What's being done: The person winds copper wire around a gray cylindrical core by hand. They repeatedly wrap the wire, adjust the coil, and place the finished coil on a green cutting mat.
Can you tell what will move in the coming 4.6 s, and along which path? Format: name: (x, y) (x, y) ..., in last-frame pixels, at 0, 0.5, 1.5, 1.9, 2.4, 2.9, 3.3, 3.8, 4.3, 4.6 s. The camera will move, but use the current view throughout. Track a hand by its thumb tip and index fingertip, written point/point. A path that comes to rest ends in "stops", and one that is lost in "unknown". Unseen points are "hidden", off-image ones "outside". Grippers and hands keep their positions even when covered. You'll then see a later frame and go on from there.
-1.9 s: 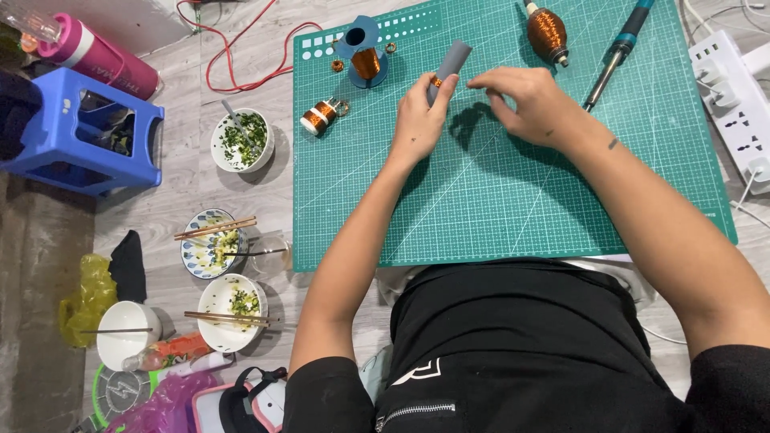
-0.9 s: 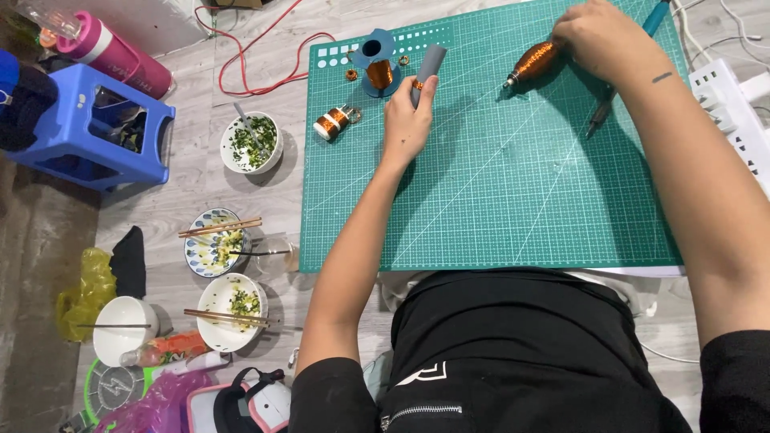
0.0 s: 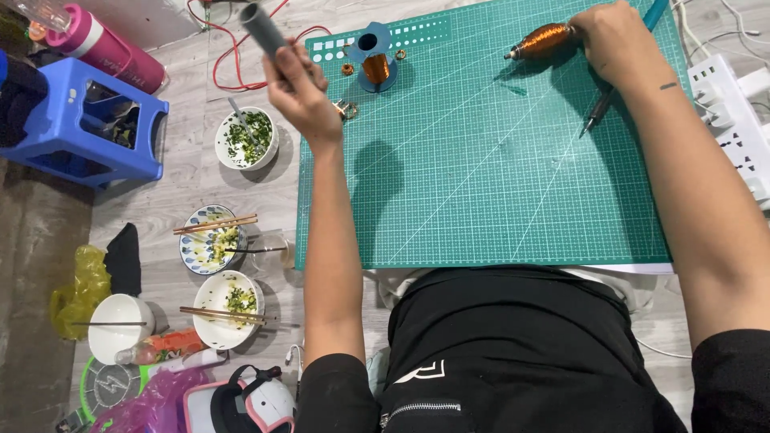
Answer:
gray tube with copper coil: (277, 51) (283, 53) (467, 120) (474, 148) (458, 82) (475, 139) (476, 129) (468, 99) (475, 135) (457, 87)
left hand: (288, 52)/(298, 37) (287, 59)/(312, 43) (445, 123)/(458, 109) (464, 141)/(461, 142) (444, 93)/(442, 82) (456, 134)/(463, 120) (465, 125)/(463, 120) (450, 110)/(449, 88) (467, 128)/(464, 122) (444, 93)/(444, 84)
right hand: (588, 33)/(574, 23) (596, 37)/(578, 21) (482, 130)/(477, 116) (484, 116)/(485, 112) (479, 128)/(479, 127) (486, 113)/(489, 108) (486, 113)/(490, 110) (485, 124)/(479, 111) (488, 111)/(490, 108) (483, 123)/(484, 121)

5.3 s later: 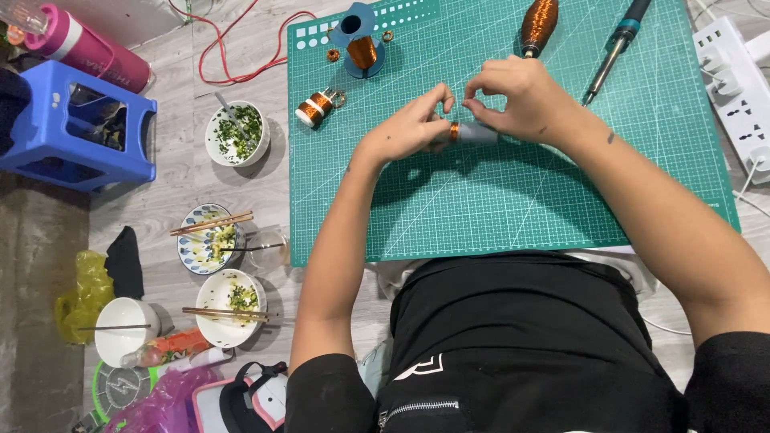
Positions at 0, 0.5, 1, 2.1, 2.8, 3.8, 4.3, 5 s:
gray tube with copper coil: (460, 133) (450, 74) (462, 132) (446, 102) (458, 120) (434, 76) (448, 116) (450, 125)
left hand: (445, 127)/(448, 114) (431, 87)/(433, 74) (451, 129)/(443, 128) (438, 97)/(432, 99) (443, 112)/(442, 111) (417, 82)/(417, 74) (436, 113)/(435, 113) (439, 118)/(446, 118)
right hand: (471, 101)/(474, 99) (473, 103)/(471, 101) (472, 102)/(474, 98) (464, 112)/(461, 105) (473, 91)/(475, 88) (469, 125)/(470, 124) (466, 111)/(468, 105) (466, 104)/(466, 100)

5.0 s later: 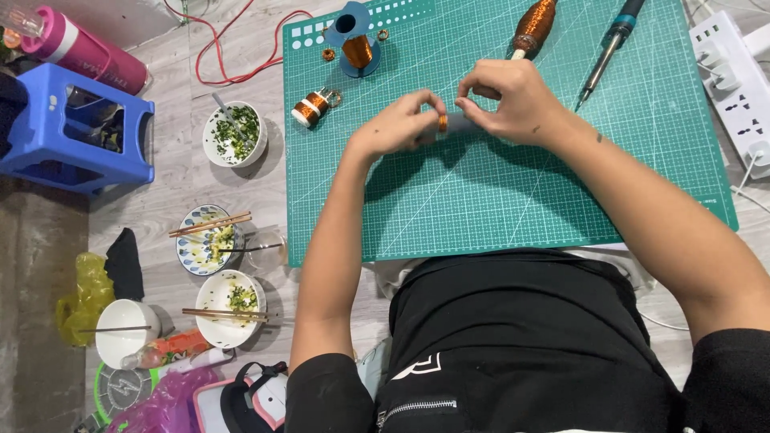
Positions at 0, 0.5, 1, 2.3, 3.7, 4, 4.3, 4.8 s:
gray tube with copper coil: (448, 123) (453, 118) (442, 87) (450, 137) (443, 84) (449, 114) (452, 115) (453, 85)
left hand: (437, 116)/(444, 115) (436, 116)/(442, 114) (429, 87)/(429, 88) (433, 128)/(436, 130) (424, 80)/(428, 87) (432, 109)/(439, 109) (436, 109)/(437, 117) (444, 115)/(448, 83)
right hand: (464, 101)/(464, 97) (468, 121)/(453, 99) (467, 119)/(466, 117) (464, 98)/(464, 95) (465, 116)/(465, 111) (467, 109)/(463, 97) (466, 90)/(471, 87) (469, 100)/(462, 89)

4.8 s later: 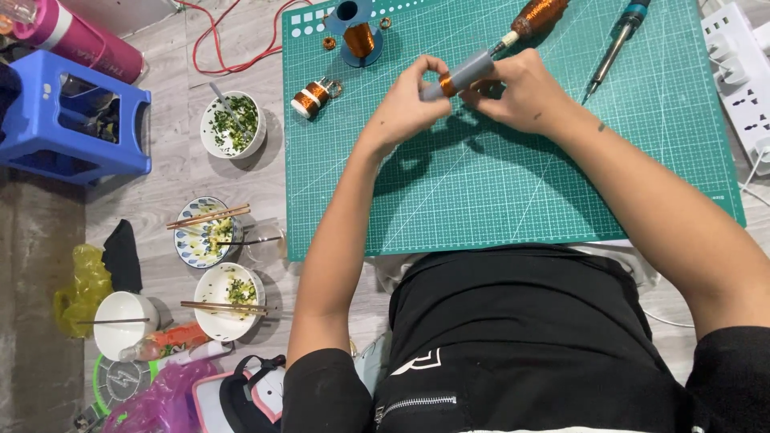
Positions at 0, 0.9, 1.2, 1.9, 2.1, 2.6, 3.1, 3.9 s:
gray tube with copper coil: (455, 79) (459, 113) (453, 87) (450, 64) (451, 58) (459, 110) (454, 103) (445, 68)
spindle of copper wire: (540, 14) (543, 25) (538, 26) (538, 23) (538, 23) (538, 23) (538, 23) (518, 34)
left hand: (445, 109)/(449, 77) (446, 125)/(437, 114) (451, 111)/(448, 107) (455, 69)/(456, 87) (453, 67)/(458, 78) (462, 118)/(456, 132) (453, 118)/(438, 115) (456, 80)/(449, 80)
right hand: (470, 95)/(464, 83) (473, 101)/(470, 95) (466, 103)/(466, 100) (470, 94)/(470, 88) (469, 86)/(472, 83) (475, 110)/(466, 92) (468, 101)/(467, 92) (466, 102)/(455, 85)

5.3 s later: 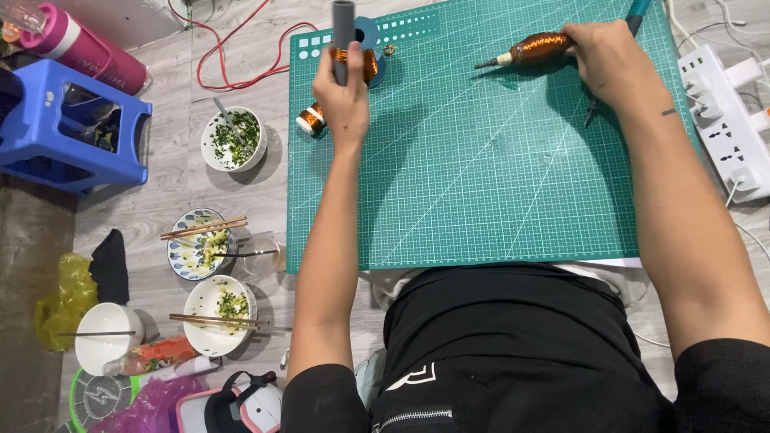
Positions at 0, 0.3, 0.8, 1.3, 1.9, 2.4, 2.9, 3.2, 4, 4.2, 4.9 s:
gray tube with copper coil: (343, 45) (349, 53) (437, 85) (463, 127) (457, 111) (450, 109) (454, 111) (439, 91) (440, 93) (467, 158) (447, 93)
left hand: (359, 48)/(359, 51) (364, 65)/(370, 54) (449, 99)/(435, 94) (455, 147)/(446, 138) (457, 126)/(439, 120) (448, 127)/(437, 127) (446, 124)/(440, 127) (443, 103)/(432, 112) (438, 107)/(430, 115) (466, 164)/(454, 170) (445, 107)/(439, 125)
right hand: (575, 48)/(565, 28) (571, 62)/outside (461, 117)/(465, 93) (483, 134)/(469, 121) (464, 121)/(461, 114) (465, 116)/(461, 107) (465, 113)/(461, 109) (461, 122)/(459, 113) (470, 124)/(468, 121) (476, 120)/(473, 118) (465, 131)/(467, 131)

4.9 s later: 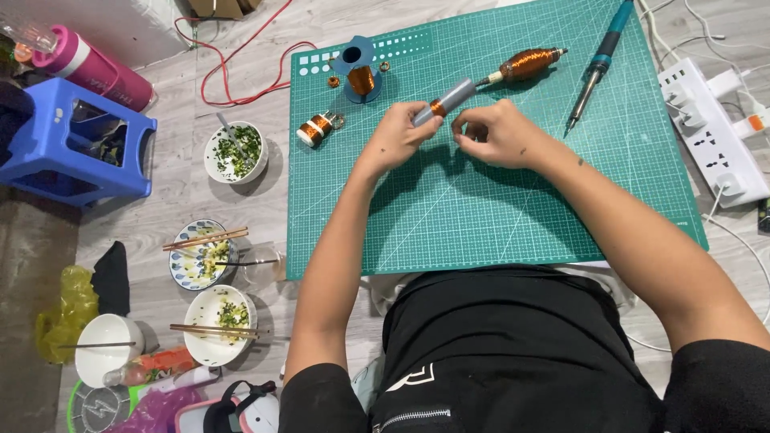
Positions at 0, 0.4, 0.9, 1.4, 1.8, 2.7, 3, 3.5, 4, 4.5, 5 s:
gray tube with copper coil: (443, 103) (462, 155) (441, 106) (457, 157) (442, 110) (444, 108) (453, 140) (447, 113) (446, 101) stops
spindle of copper wire: (528, 64) (531, 63) (529, 67) (528, 63) (528, 63) (528, 63) (524, 62) (513, 71) stops
left hand: (442, 117)/(435, 134) (453, 170)/(449, 175) (440, 117)/(441, 134) (452, 161)/(442, 180) (435, 112)/(423, 134) (438, 117)/(441, 135) (442, 149)/(446, 166) (448, 119)/(438, 144) (456, 112)/(445, 103) (442, 95)/(448, 111) (444, 102)/(454, 93)
right hand: (460, 139)/(462, 140) (472, 117)/(471, 110) (469, 142)/(466, 139) (461, 131)/(462, 126) (460, 141)/(462, 142) (468, 136)/(466, 134) (469, 136)/(457, 128) (466, 129)/(464, 123) (463, 139)/(461, 137) (463, 126)/(466, 124) (473, 109)/(470, 97)

